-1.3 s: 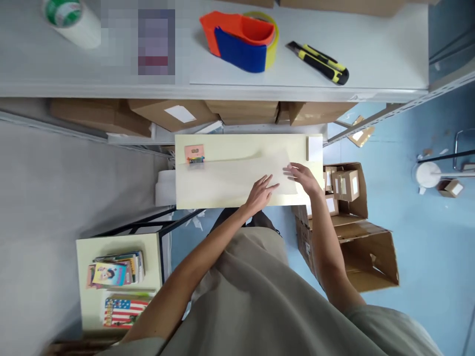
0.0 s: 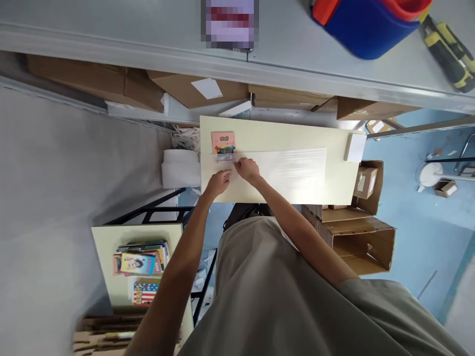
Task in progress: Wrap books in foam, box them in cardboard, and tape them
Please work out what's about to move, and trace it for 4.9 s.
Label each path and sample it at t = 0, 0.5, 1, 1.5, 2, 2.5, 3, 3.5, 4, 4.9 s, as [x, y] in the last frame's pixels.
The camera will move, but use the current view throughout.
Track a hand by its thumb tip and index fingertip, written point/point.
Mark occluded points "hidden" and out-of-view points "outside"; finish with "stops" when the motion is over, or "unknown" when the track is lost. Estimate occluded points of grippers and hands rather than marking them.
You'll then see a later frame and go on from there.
long white foam sheet: [263, 175] [261, 173] [263, 172] [263, 174] [262, 175] [260, 172] [261, 173] [253, 173] [250, 172] [245, 173]
small pink book: [223, 146] [225, 144] [258, 136] [297, 169] [298, 169] [296, 169] [294, 169] [293, 166] [296, 169] [293, 165]
left hand: [228, 180]/[233, 173] [222, 149]/[217, 144] [254, 138]/[247, 142] [291, 169]/[289, 173] [293, 169]/[290, 171] [291, 169]/[289, 171] [287, 168]/[285, 168] [288, 170]/[284, 167] [288, 172]/[284, 167] [299, 174]/[296, 171]
right hand: [235, 164]/[237, 168] [236, 163]/[240, 166] [275, 171]/[272, 170] [316, 170]/[313, 172] [319, 168]/[319, 170] [316, 169]/[315, 169] [305, 170]/[302, 167] [290, 178]/[286, 168] [303, 168]/[296, 170] [298, 162]/[289, 161]

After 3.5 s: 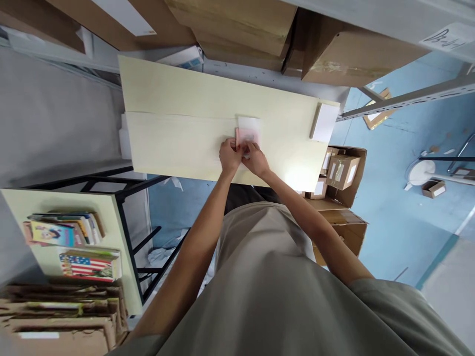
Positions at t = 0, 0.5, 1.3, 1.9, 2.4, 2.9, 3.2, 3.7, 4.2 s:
long white foam sheet: [193, 144] [190, 143] [183, 142] [176, 147] [182, 145] [180, 145] [176, 145] [187, 143] [185, 146]
small pink book: [247, 141] [251, 145] [243, 140] [226, 147] [225, 149] [223, 146] [218, 143] [248, 144] [254, 155]
left hand: [243, 147]/[238, 143] [243, 149]/[239, 142] [250, 151]/[250, 148] [229, 161]/[236, 170] [230, 164]/[230, 179] [215, 148]/[215, 145] [208, 143]/[210, 142] [238, 144]/[237, 140] [260, 123]/[261, 118]
right hand: [244, 157]/[241, 144] [260, 146]/[250, 147] [252, 136]/[244, 135] unknown

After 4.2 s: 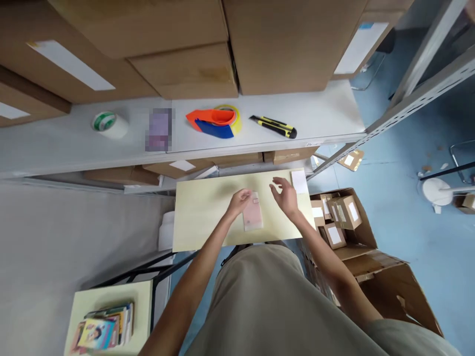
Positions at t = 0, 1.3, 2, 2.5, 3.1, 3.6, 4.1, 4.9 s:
yellow and black utility knife: [275, 126] [270, 211] [247, 203] [244, 203] [244, 205] [245, 214] [248, 228] [273, 208]
right hand: [271, 184]/[270, 179] [267, 215]/[270, 210] [247, 209]/[248, 200] [245, 209]/[246, 200] [246, 210]/[245, 203] [248, 219]/[247, 211] [251, 234]/[249, 225] [274, 214]/[275, 200]

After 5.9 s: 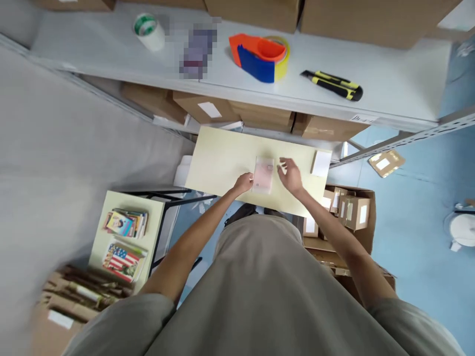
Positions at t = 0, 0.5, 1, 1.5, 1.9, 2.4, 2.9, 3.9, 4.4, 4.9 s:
small pink book: [263, 175] [268, 174] [251, 169] [211, 146] [209, 140] [204, 146] [211, 153] [209, 161] [205, 158] [206, 147]
left hand: [252, 181]/[256, 177] [262, 185]/[262, 175] [246, 170]/[247, 166] [194, 145]/[202, 152] [198, 150]/[204, 152] [190, 145]/[200, 138] [195, 149]/[208, 146] [208, 163]/[209, 160] [197, 158]/[201, 156] [200, 150]/[202, 146]
right hand: [279, 165]/[278, 159] [271, 181]/[275, 177] [248, 169]/[253, 173] [201, 149]/[212, 149] [183, 151]/[202, 148] [197, 145]/[210, 160] [213, 148]/[219, 156] [205, 157]/[213, 163] [210, 159]/[218, 158] [206, 153]/[213, 153]

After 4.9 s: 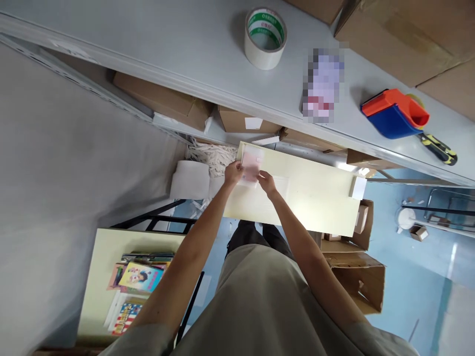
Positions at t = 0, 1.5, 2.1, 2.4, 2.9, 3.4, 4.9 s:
flattened cardboard box: hidden outside outside outside outside [289, 258] [339, 217]
left hand: [244, 169]/[245, 165] outside outside outside outside [251, 282]/[241, 272] [308, 199]/[295, 193]
right hand: [254, 174]/[257, 172] outside outside outside outside [314, 251]/[315, 225] [360, 215]/[355, 214]

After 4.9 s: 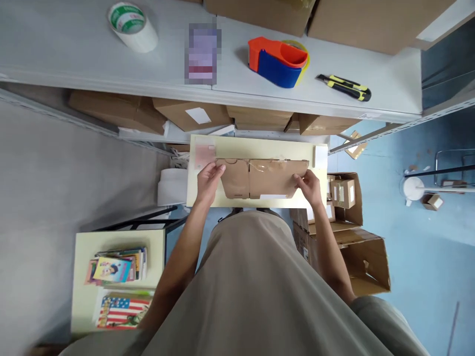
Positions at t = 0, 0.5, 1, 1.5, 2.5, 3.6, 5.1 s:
flattened cardboard box: [262, 178] [274, 178] [264, 176] [251, 180] [269, 185] hidden [273, 180]
left hand: [227, 166]/[222, 165] [241, 171]/[233, 164] [239, 176]/[229, 163] [233, 182]/[225, 168] [246, 182]/[239, 174] unknown
right hand: [293, 175]/[298, 177] [309, 167]/[305, 168] [307, 166]/[306, 162] [291, 160]/[290, 156] [268, 178]/[266, 174] [231, 200]/[231, 191] [298, 169]/[312, 182]

